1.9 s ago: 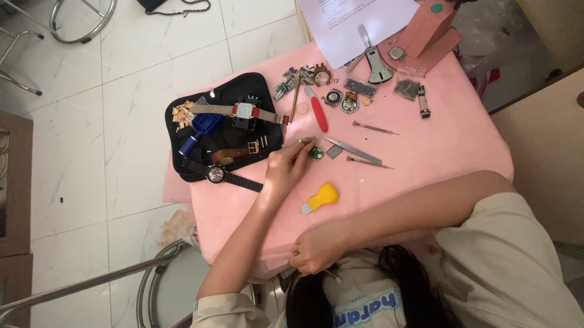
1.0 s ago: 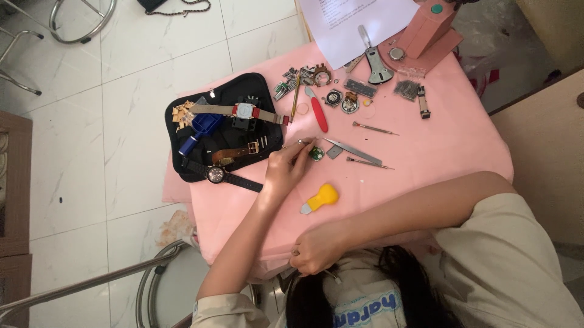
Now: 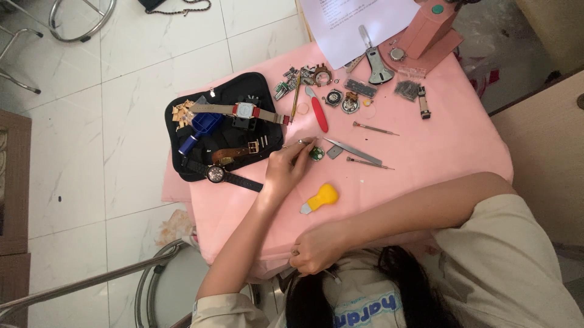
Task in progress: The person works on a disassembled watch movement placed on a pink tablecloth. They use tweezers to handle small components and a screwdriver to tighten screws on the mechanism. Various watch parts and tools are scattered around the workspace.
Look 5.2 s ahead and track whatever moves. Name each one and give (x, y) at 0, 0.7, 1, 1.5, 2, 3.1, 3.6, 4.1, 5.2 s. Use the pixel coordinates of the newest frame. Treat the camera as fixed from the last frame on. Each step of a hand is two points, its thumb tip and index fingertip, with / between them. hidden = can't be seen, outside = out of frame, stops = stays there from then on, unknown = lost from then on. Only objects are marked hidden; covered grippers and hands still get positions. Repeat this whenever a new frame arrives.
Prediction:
small metal hammer with white tip: (327, 271) (319, 273) (294, 228) (306, 104) (313, 99) (313, 101) (313, 103) (314, 102) (284, 130)
right hand: (304, 268)/(309, 263) (300, 276)/(309, 264) (277, 218)/(293, 213) (298, 82)/(319, 91) (306, 75)/(325, 85) (306, 78)/(323, 87) (309, 79)/(324, 85) (311, 80)/(329, 85) (287, 136)/(301, 123)

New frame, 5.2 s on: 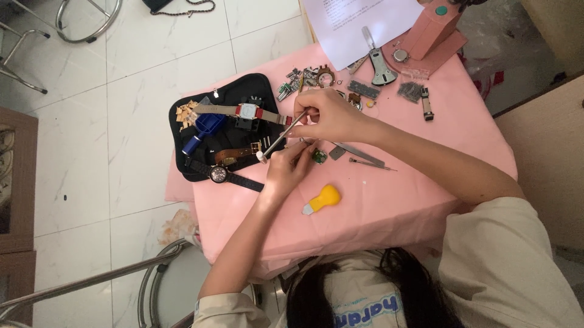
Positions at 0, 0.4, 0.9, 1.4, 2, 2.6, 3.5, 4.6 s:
small metal hammer with white tip: (287, 130) (289, 130) (292, 125) (305, 118) (315, 104) (314, 105) (315, 105) (306, 119)
right hand: (290, 136)/(305, 123) (295, 137)/(308, 126) (288, 136)/(306, 121) (295, 104)/(318, 105) (315, 87)/(328, 90) (314, 86)/(326, 89) (312, 82)/(326, 87) (294, 96)/(312, 110)

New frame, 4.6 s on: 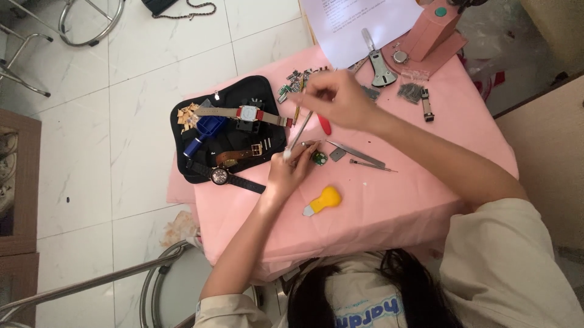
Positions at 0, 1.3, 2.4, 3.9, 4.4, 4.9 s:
small metal hammer with white tip: (307, 119) (309, 260) (310, 259) stops
right hand: (295, 96)/(313, 110) (289, 254)/(302, 242) stops

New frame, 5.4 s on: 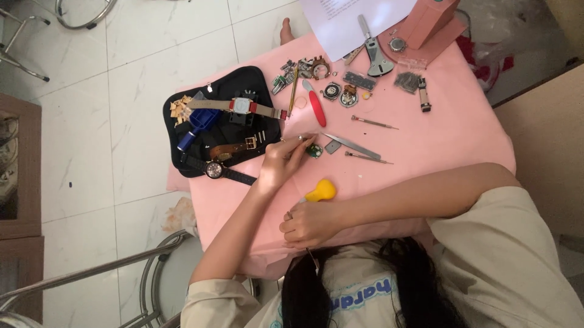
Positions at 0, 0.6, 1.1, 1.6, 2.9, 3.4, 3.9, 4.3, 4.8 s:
small metal hammer with white tip: (308, 251) (310, 254) (311, 255) (299, 241) hidden hidden hidden (359, 189) (429, 270)
left hand: (311, 141)/(315, 141) (310, 143)/(316, 142) (310, 144)/(316, 141) (306, 142)/(311, 138) (305, 145)/(309, 142) (304, 145)/(309, 142) (301, 146)/(305, 139) (299, 147)/(305, 143) (305, 146)/(309, 142)
right hand: (287, 246)/(299, 235) (289, 249)/(300, 238) (288, 251)/(299, 239) (279, 234)/(289, 226) unknown

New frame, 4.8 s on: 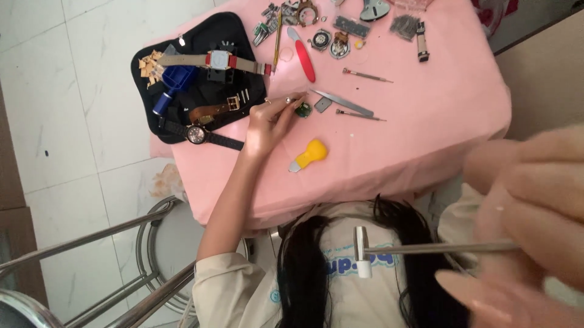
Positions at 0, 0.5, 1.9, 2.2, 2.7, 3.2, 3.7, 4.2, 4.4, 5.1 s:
small metal hammer with white tip: (447, 248) (357, 211) (323, 62) (319, 65) (323, 62) (329, 62) (325, 64) (319, 68) stops
right hand: (459, 249)/(477, 269) (421, 199)/(407, 133) (322, 28)/(339, 45) (323, 27)/(343, 48) (326, 26)/(350, 49) (327, 27)/(348, 51) (322, 29)/(344, 53) (317, 35)/(337, 58) (316, 38)/(337, 60) (310, 45)/(334, 57)

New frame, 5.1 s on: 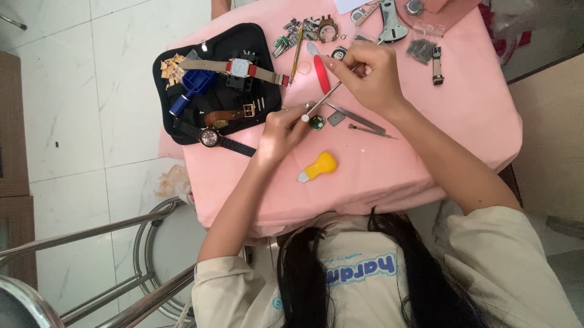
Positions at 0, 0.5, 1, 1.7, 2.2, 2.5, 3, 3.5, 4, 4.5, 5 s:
small metal hammer with white tip: (335, 87) (338, 84) (338, 81) (343, 73) (341, 76) (336, 81) (338, 79) (334, 88) (336, 80) (344, 75) (324, 78)
right hand: (329, 62)/(350, 76) (329, 66)/(351, 75) (334, 55)/(353, 72) (339, 48)/(358, 68) (340, 47)/(358, 68) (338, 49)/(357, 71) (338, 49)/(351, 75) (329, 70)/(346, 80) (329, 63)/(346, 78) (337, 54)/(357, 71) (321, 50)/(343, 61)

